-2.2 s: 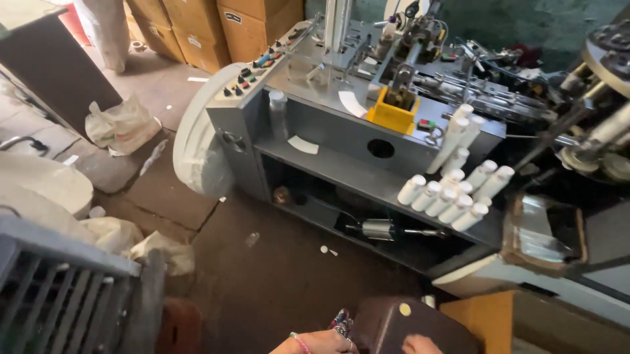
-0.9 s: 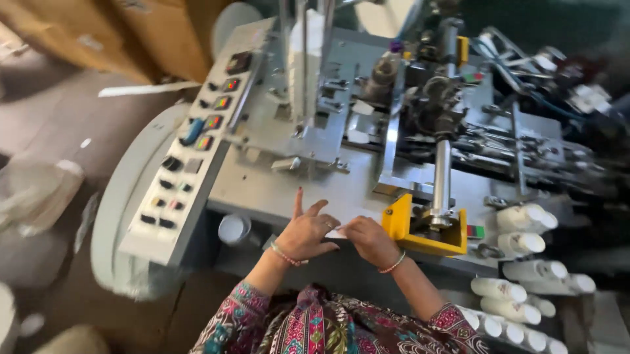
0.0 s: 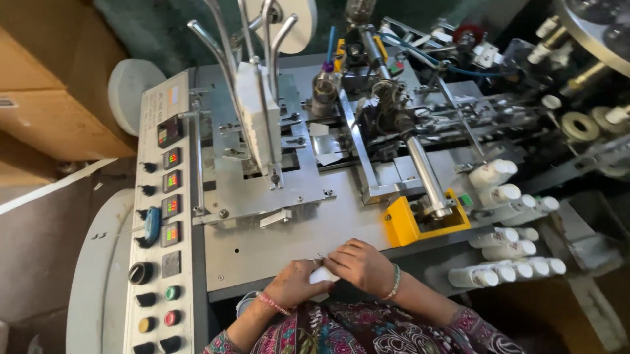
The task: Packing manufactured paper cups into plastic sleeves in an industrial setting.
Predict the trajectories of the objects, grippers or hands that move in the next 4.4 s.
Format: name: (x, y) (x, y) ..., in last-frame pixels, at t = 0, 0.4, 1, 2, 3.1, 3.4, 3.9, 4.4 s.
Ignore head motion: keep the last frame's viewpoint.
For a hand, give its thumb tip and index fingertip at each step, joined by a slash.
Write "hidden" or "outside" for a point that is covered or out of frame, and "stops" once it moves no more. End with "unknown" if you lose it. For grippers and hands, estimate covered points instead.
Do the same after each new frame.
curved printed paper cup blanks: (323, 275) (322, 264) (310, 275) (282, 258) hidden hidden hidden hidden
left hand: (333, 292)/(325, 275) (312, 272)/(314, 260) (285, 266)/(285, 263) (283, 271)/(285, 264) (247, 240)/(251, 237) (265, 166)/(263, 163) (240, 133)/(241, 135) (292, 243)/(300, 236)
right hand: (339, 273)/(328, 261) (334, 267)/(320, 254) (326, 257)/(322, 253) (335, 229)/(331, 232) (290, 163)/(277, 157) (328, 215)/(326, 207) (410, 300)/(414, 293) outside

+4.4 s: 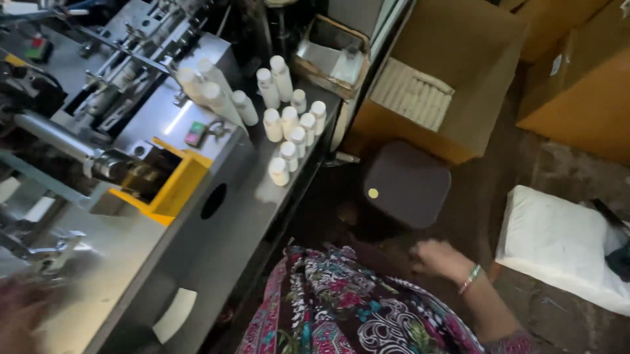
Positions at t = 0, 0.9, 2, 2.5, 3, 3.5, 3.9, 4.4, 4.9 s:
clear plastic sleeve: hidden hidden hidden hidden (334, 89) (345, 91) (381, 37) (408, 111) (418, 194)
left hand: (57, 263)/(65, 249) (344, 286)/(348, 289) unknown
right hand: (415, 265)/(411, 253) (382, 242)/(379, 240) unknown

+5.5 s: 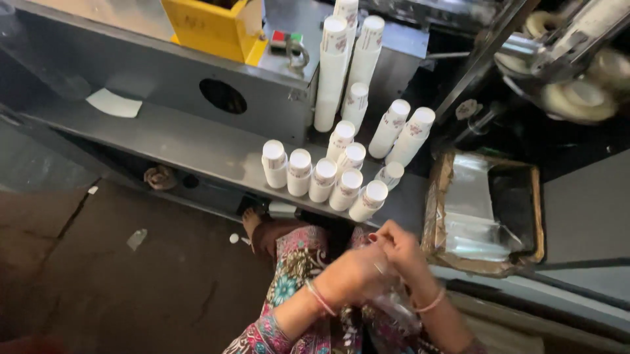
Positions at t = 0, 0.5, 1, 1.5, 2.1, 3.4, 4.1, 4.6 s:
clear plastic sleeve: (396, 303) (355, 251) (398, 288) (510, 336) hidden hidden hidden hidden
stack of white paper cups: (368, 201) (374, 225) (397, 294) (511, 336) hidden hidden hidden hidden
stack of white paper cups: (411, 136) (411, 136) (411, 136) (411, 136) (411, 136) (389, 181) (375, 184) (386, 179)
left hand: (384, 277)/(383, 273) (352, 229)/(353, 229) (391, 255)/(394, 250) (388, 257)/(387, 250) (352, 196)/(344, 197) (373, 211)/(365, 199) (367, 205)/(365, 213) (371, 203)/(373, 217)
right hand: (384, 232)/(384, 232) (376, 218)/(374, 207) (407, 259)/(409, 252) (499, 314)/(483, 297) (368, 184)/(384, 174) (385, 203)/(392, 171) (382, 204)/(392, 175) (386, 197)/(399, 168)

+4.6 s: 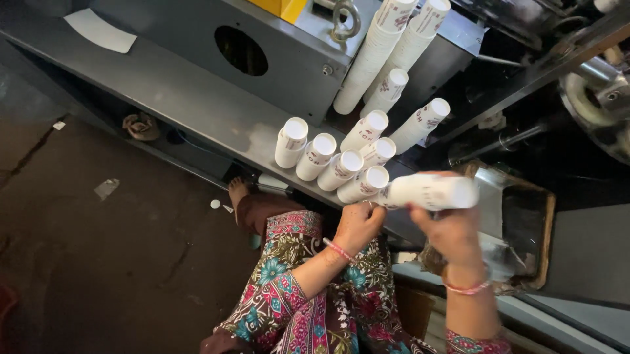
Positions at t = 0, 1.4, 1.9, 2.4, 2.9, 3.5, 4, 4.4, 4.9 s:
stack of white paper cups: (425, 192) (389, 158) stops
stack of white paper cups: (419, 124) (412, 194) (405, 190) (409, 194) (384, 184) stops
stack of white paper cups: hidden hidden hidden hidden (417, 225) (400, 231) (378, 224) (376, 226) (386, 232)
short stack of white paper cups: hidden hidden hidden hidden hidden hidden (421, 199) (407, 188) (407, 188)
left hand: (382, 207)/(381, 221) (377, 220)/(369, 197) (370, 208)/(362, 211) (379, 207)/(377, 212) (382, 213)/(392, 223) (393, 247)/(386, 234) (379, 241)/(371, 222) (373, 243)/(367, 218) (381, 252)/(373, 221)
right hand: (409, 207)/(429, 179) (401, 217)/(416, 180) (394, 206)/(408, 177) (394, 208)/(409, 185) (399, 243)/(408, 227) (413, 243)/(416, 219) (434, 208)/(444, 184) (415, 205)/(431, 187) (408, 234)/(406, 214)

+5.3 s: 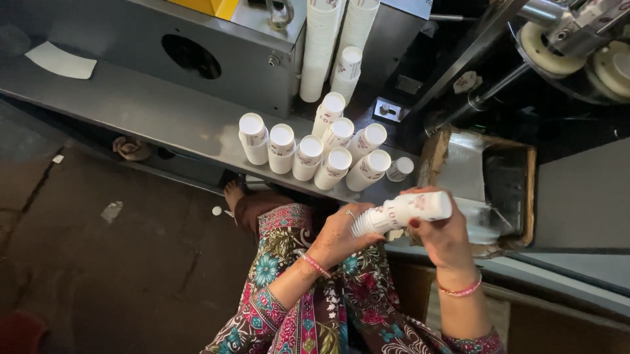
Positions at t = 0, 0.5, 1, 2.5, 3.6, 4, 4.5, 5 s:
stack of white paper cups: (386, 217) (359, 215) (389, 218) (391, 213) (388, 210) (360, 203) (360, 201) (366, 196)
left hand: (381, 239)/(371, 205) (364, 231)/(352, 199) (381, 238)/(370, 201) (377, 236)/(375, 208) (375, 230)/(372, 209) (362, 220)/(354, 198) (360, 216)/(352, 191) (354, 212)/(345, 197)
right hand: (417, 217)/(421, 191) (405, 169)/(418, 150) (397, 226)/(394, 201) (397, 231)/(398, 202) (389, 227)/(391, 200) (419, 186)/(430, 160) (390, 208)/(396, 180) (378, 210)/(383, 184)

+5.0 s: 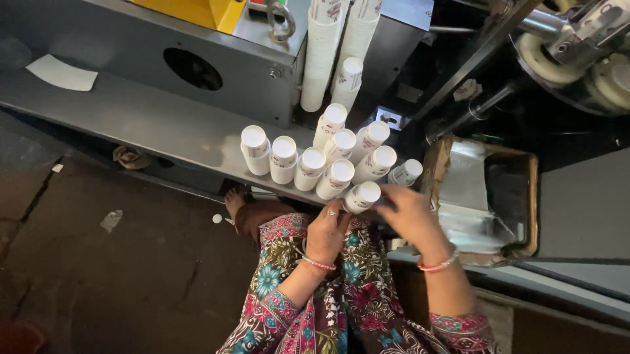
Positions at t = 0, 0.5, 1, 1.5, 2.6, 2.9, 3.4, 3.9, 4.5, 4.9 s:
stack of white paper cups: (361, 197) (377, 192) (377, 192) (377, 192) (377, 192) (377, 192) (372, 210) (361, 192) (373, 192) (375, 184)
short stack of white paper cups: (405, 173) (396, 175) (303, 8) outside stops
stack of white paper cups: (346, 82) (346, 82) (346, 82) (346, 82) (442, 57) (476, 156) (399, 195) (393, 180) (403, 183) (420, 187)
left hand: (351, 213)/(341, 199) (337, 223)/(335, 223) (343, 223)/(339, 222) (344, 225)/(341, 225) (344, 229)/(340, 230) (341, 218)/(336, 220) (383, 219)/(371, 196) (353, 200)/(350, 196) (373, 198)/(375, 202) (383, 218)/(374, 217)
right hand: (375, 210)/(379, 184) (395, 183)/(406, 169) (323, 29)/outside outside (420, 86)/(442, 52) (443, 178)/(462, 144) (393, 220)/(393, 188) (385, 200)/(392, 165) (386, 199)/(402, 168) (417, 200)/(425, 171)

